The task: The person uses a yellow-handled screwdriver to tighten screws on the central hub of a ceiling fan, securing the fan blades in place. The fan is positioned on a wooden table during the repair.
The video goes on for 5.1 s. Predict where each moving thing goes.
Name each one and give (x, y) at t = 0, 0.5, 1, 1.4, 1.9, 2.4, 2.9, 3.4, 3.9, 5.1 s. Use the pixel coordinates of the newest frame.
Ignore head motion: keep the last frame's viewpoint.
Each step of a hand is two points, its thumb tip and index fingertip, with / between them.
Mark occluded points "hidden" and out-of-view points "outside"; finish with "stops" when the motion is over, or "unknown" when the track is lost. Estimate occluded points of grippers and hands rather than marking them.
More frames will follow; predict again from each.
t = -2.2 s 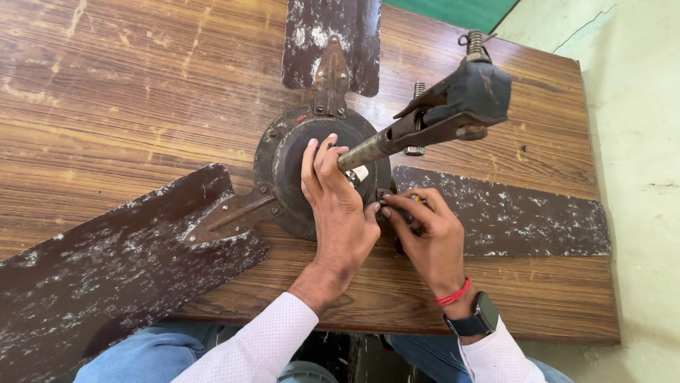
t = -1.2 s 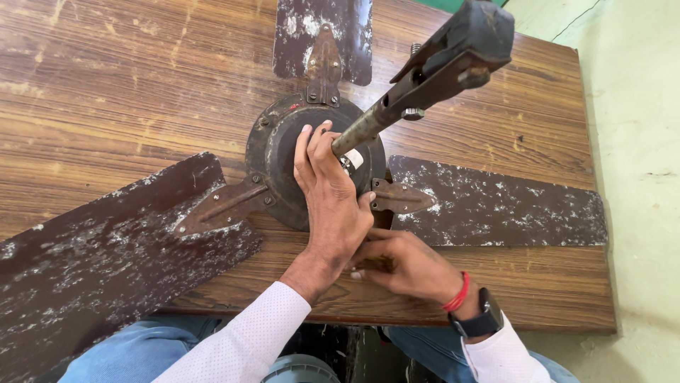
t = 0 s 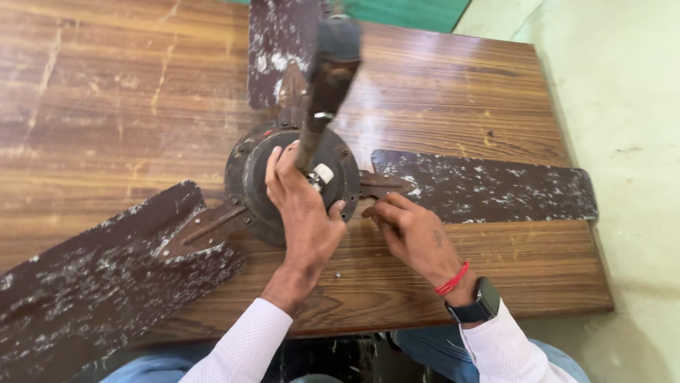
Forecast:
brown ceiling fan: (293, 183) (300, 195) (309, 196) (310, 195) (318, 179) (320, 172) (320, 169) stops
yellow-handled screwdriver: hidden hidden (417, 221) (428, 200) (435, 188) (427, 169) (413, 174) (407, 173) (405, 180) (404, 179)
paint-speckled brown fan blade: (478, 190) (510, 205) (522, 219) (522, 219) hidden hidden hidden hidden hidden hidden
left hand: (340, 201)/(299, 143) (342, 213)/(304, 150) (331, 222)/(317, 147) (344, 219)/(321, 154) (351, 218)/(329, 138) (356, 222)/(331, 133) (355, 215)/(333, 127) (357, 216)/(334, 123) (356, 216)/(329, 123) (363, 210)/(331, 127)
right hand: (380, 221)/(369, 211) (369, 249)/(360, 237) (407, 225)/(396, 198) (422, 202)/(433, 161) (434, 182)/(451, 160) (414, 170)/(431, 142) (401, 177)/(413, 151) (399, 175)/(410, 149) (396, 178)/(402, 149) (398, 178)/(398, 154)

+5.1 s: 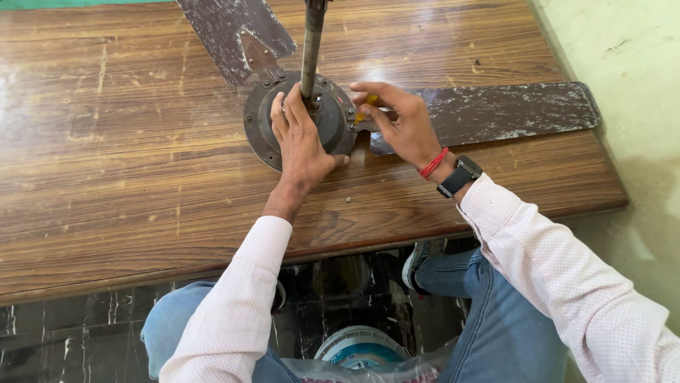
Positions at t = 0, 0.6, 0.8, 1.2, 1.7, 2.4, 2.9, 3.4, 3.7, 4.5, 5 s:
right hand: (361, 110)/(352, 86) (358, 109)/(352, 85) (360, 107)/(358, 79) (361, 106)/(351, 88) (362, 100)/(365, 83) (363, 98)/(366, 76) (366, 94)/(368, 80) stops

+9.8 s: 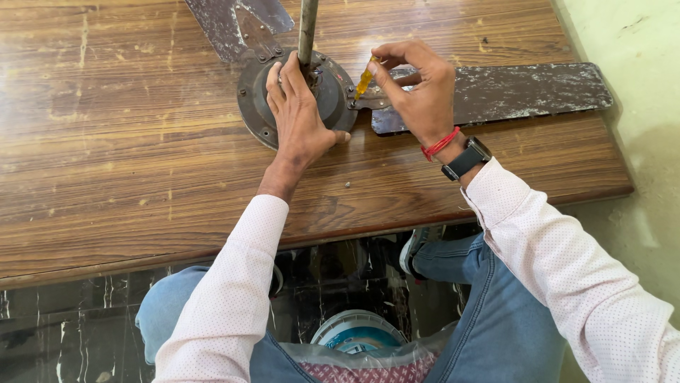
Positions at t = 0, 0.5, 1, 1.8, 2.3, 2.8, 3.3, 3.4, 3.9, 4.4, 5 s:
yellow-handled screwdriver: (365, 78) (366, 76) (367, 66) (365, 64) (365, 69) (373, 62) stops
left hand: (352, 135)/(295, 52) (352, 136)/(295, 51) (352, 125)/(282, 47) (358, 121)/(351, 112) (351, 129)/(351, 118) stops
right hand: (373, 66)/(375, 54) (375, 64)/(374, 51) (372, 62)/(374, 38) (369, 62)/(371, 38) (366, 67)/(366, 44) (375, 61)/(380, 34) (369, 62)/(376, 36) (370, 62)/(375, 36) (370, 61)/(373, 37) (370, 58)/(373, 38) (372, 54)/(376, 31)

